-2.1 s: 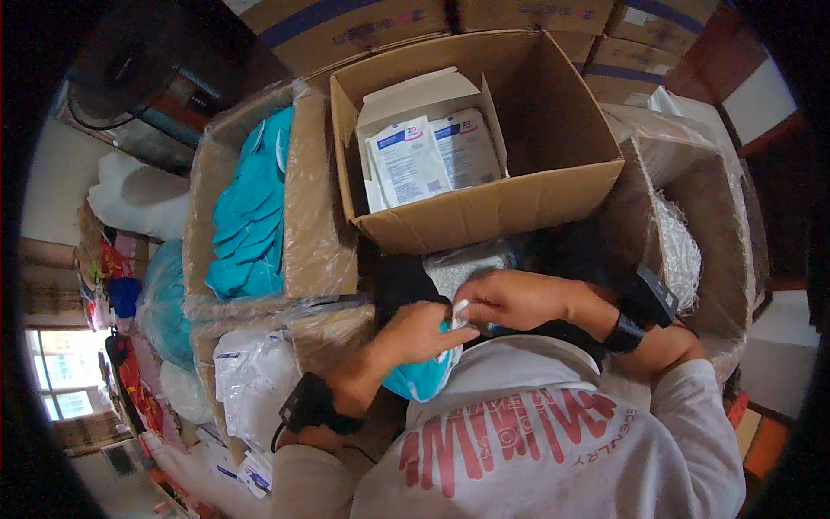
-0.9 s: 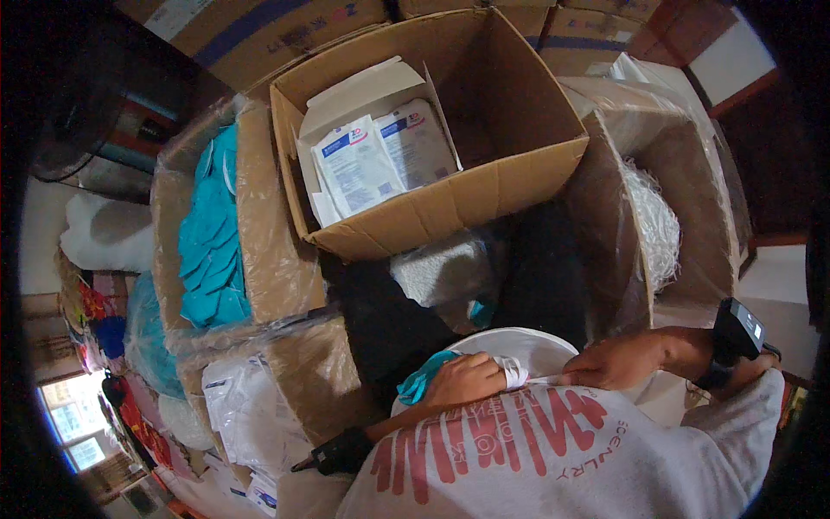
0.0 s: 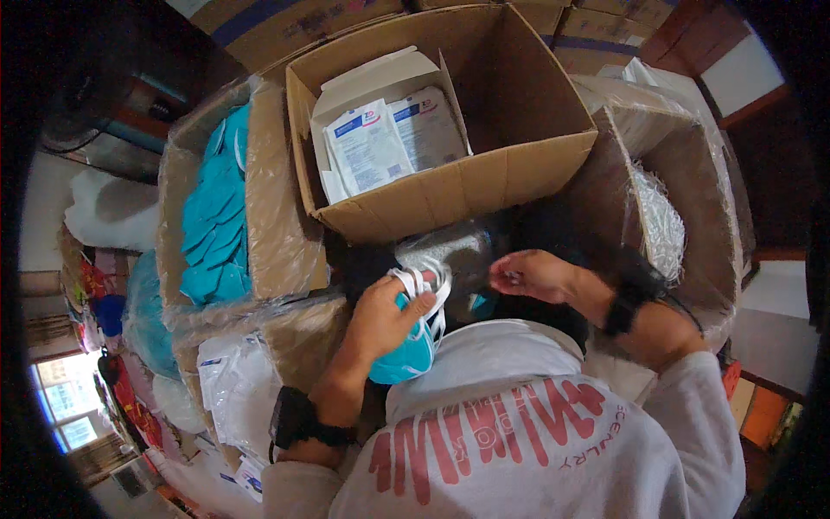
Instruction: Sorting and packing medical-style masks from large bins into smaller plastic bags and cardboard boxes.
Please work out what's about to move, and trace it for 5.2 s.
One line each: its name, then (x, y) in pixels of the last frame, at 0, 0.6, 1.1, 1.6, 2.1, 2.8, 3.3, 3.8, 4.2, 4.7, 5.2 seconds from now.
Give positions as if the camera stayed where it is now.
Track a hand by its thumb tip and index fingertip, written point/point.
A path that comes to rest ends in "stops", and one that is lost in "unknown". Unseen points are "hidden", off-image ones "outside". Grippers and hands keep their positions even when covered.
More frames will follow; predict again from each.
stack of teal masks: (407, 348) (383, 342) (382, 317) (412, 315) (362, 229) (336, 231) (321, 232) (216, 242) hidden hidden hidden
bunch of white elastic straps: (428, 288) (407, 292) (397, 304) (414, 323) (380, 233) (385, 219) (489, 177) hidden hidden hidden hidden
white mask packets: (368, 151) (368, 151) (368, 151) (368, 151) (368, 151) (368, 151) (368, 151) (368, 151) (367, 152) (357, 157) (391, 138)
left hand: (432, 299)/(424, 280) (383, 250)/(407, 283) (374, 238)/(387, 251) (374, 194)/(396, 228) (288, 163)/(322, 185) (358, 190)/(390, 207) (243, 213)/(276, 202) (179, 236)/(175, 241) (349, 191)/(344, 172) (330, 198)/(321, 181) (332, 166)/(321, 149)
right hand: (504, 258)/(497, 272) (418, 258)/(406, 263) (421, 318)/(399, 264) (358, 284)/(378, 297) (413, 142)/(401, 170) (368, 255)/(369, 260) (488, 218)/(481, 222) (668, 202)/(671, 198) (397, 153)/(407, 140) (377, 157)/(385, 155) (430, 131)/(429, 134)

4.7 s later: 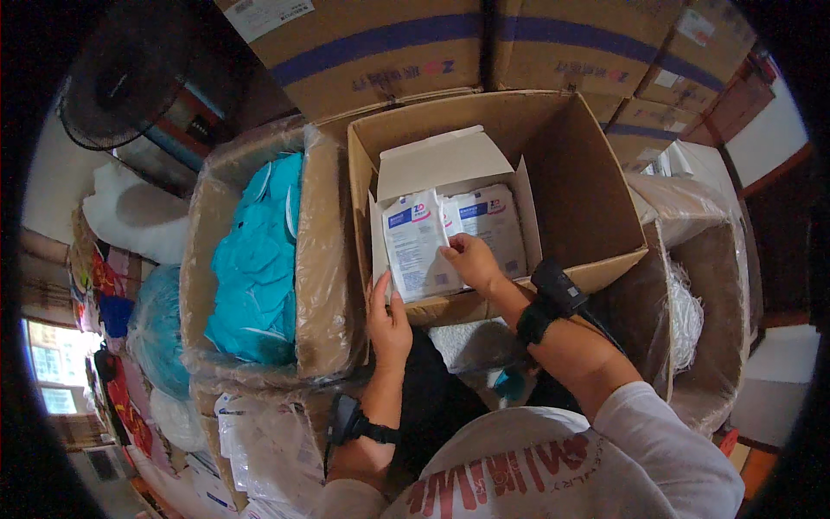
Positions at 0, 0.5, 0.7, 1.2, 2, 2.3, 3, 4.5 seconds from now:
white mask packets: (419, 245) (471, 257) (512, 320) (489, 452) (457, 433) (452, 438) (496, 426) (483, 414)
stack of teal masks: hidden hidden hidden hidden (448, 399) (448, 397) (520, 387) (516, 381)
left hand: (395, 294)/(387, 274) (420, 285)/(404, 257) (481, 317)/(474, 290) (517, 423)/(505, 415) (422, 355)/(422, 345) (410, 359)/(409, 354) (483, 354)/(480, 352) (483, 349)/(476, 346)
right hand: (442, 251)/(448, 247) (518, 261)/(513, 259) (543, 342)/(533, 324) (528, 431)/(544, 410) (509, 467)/(519, 452) (532, 445)/(537, 416) (533, 387)/(533, 377) (525, 397)/(529, 386)

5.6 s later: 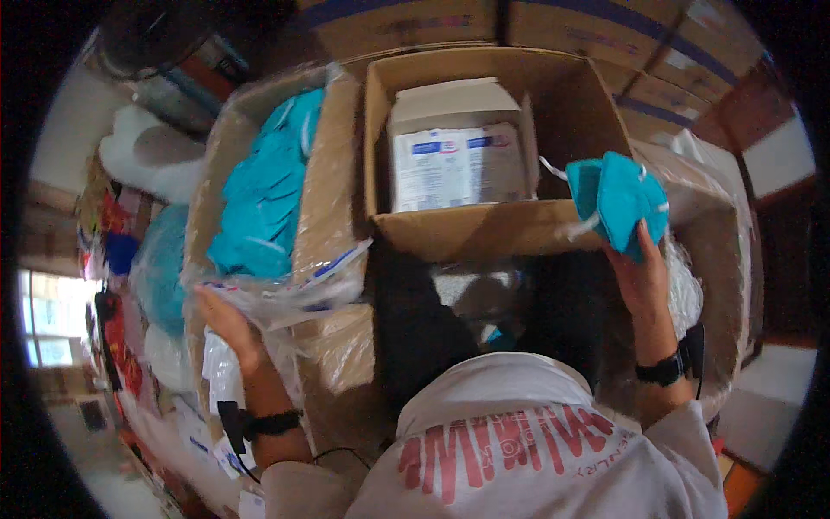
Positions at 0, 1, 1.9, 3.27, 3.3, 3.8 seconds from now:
white mask packets: (285, 296) (254, 391) (272, 416) stops
stack of teal masks: (619, 201) (553, 221) (616, 232) (472, 303) (467, 304) (478, 315)
bunch of white elastic straps: hidden hidden hidden (505, 284) (501, 286) (488, 283)
left hand: (204, 285)/(217, 281) (239, 381)/(239, 378) (373, 238)/(387, 235) (460, 287)/(459, 282) (458, 288)/(455, 283) (489, 277)/(479, 263)
right hand: (648, 223)/(634, 210) (589, 232)/(564, 236) (630, 249)/(608, 254) (504, 334)/(511, 337) (512, 331)/(523, 328) (485, 307)/(493, 302)

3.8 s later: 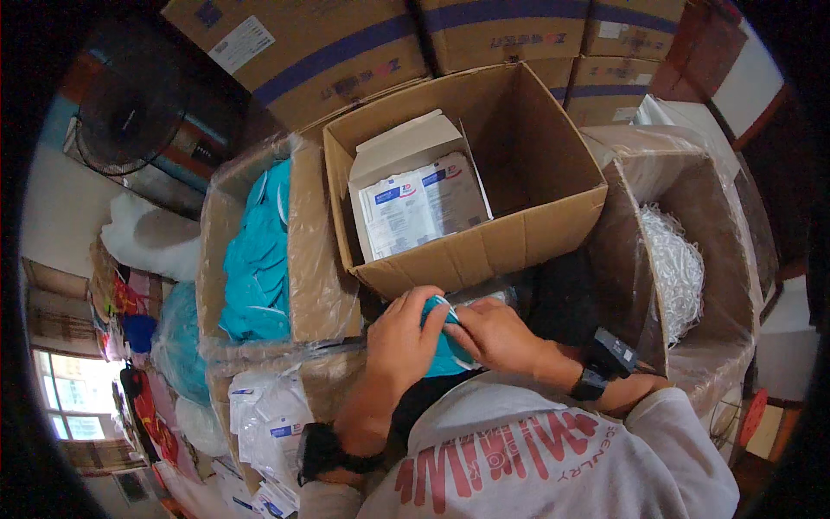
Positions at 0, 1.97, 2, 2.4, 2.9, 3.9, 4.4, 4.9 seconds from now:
stack of teal masks: (444, 341) (418, 429) (419, 430) (431, 416) (428, 422) (384, 289) (315, 285) (443, 403)
bunch of white elastic straps: (447, 311) hidden hidden (422, 398) (425, 396) (421, 345) (416, 316) (455, 369)
left hand: (442, 307)/(435, 295) (468, 397)/(467, 398) (473, 401)/(472, 405) (507, 431)/(506, 426) (504, 440)/(500, 438) (322, 212)/(336, 231) (277, 227)/(283, 236) (442, 336)/(456, 338)
right hand: (450, 333)/(460, 326) (472, 400)/(479, 394) (476, 405)/(482, 399) (562, 421)/(556, 426) (642, 401)/(640, 401) (450, 346)/(448, 366) (488, 334)/(491, 355) (482, 372)/(481, 362)

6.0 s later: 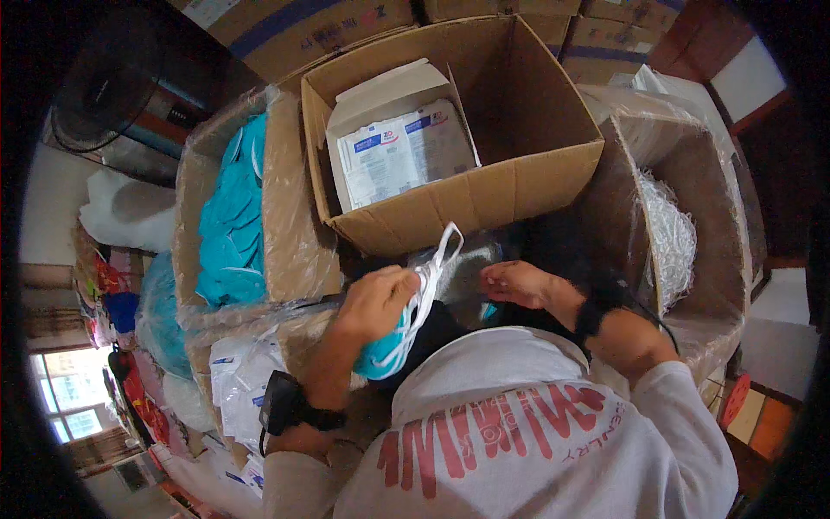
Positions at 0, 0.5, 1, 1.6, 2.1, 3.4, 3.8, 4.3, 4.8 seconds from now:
stack of teal masks: (386, 348) (389, 323) (402, 258) (383, 253) hidden hidden hidden hidden hidden
bunch of white elastic straps: (428, 282) (412, 300) (416, 332) (407, 259) (376, 235) hidden hidden hidden hidden
white mask packets: (376, 163) (376, 163) (376, 163) (376, 163) (376, 163) (378, 150) (358, 157) (355, 156) (362, 139)
left hand: (416, 282)/(410, 284) (393, 238)/(400, 252) (378, 210)/(405, 242) (300, 201)/(338, 216) (365, 206)/(398, 209) (393, 184)/(389, 170) (363, 185)/(357, 175) (357, 184)/(352, 177) (339, 168)/(334, 162)
right hand: (489, 271)/(481, 277) (418, 314)/(403, 305) (384, 303)/(398, 314) (408, 219)/(397, 250) (372, 250)/(366, 256) (407, 166)/(420, 166) (382, 177)/(394, 166) (378, 170)/(379, 158) (377, 136)/(386, 124)

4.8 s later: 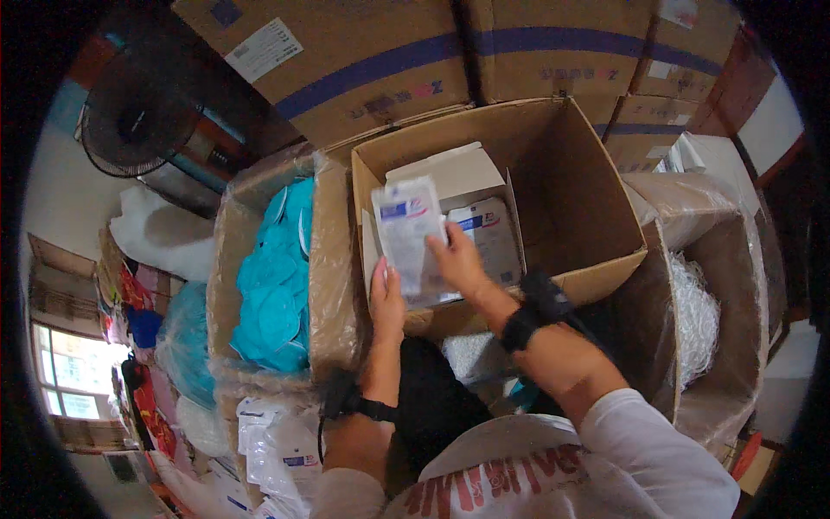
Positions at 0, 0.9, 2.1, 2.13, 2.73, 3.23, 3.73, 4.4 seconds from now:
white mask packets: (412, 240) (466, 433) (451, 436) (454, 439) (424, 429) (432, 450) (375, 427) (307, 432)
stack of teal masks: hidden hidden (461, 389) (463, 388) (522, 372) (504, 421) (457, 366) (577, 332)
left hand: (388, 267)/(382, 256) (495, 410)/(489, 407) (411, 345)/(416, 342) (414, 347)/(419, 343) (368, 363)/(377, 356) (412, 379)/(414, 374) (329, 348)/(341, 343) (330, 432)/(328, 431)
right hand: (428, 240)/(436, 224) (505, 419)/(516, 404) (508, 435)/(511, 416) (502, 430)/(505, 412) (569, 333)/(555, 336) (468, 390)/(463, 380) (484, 322)/(483, 317) (598, 313)/(594, 317)

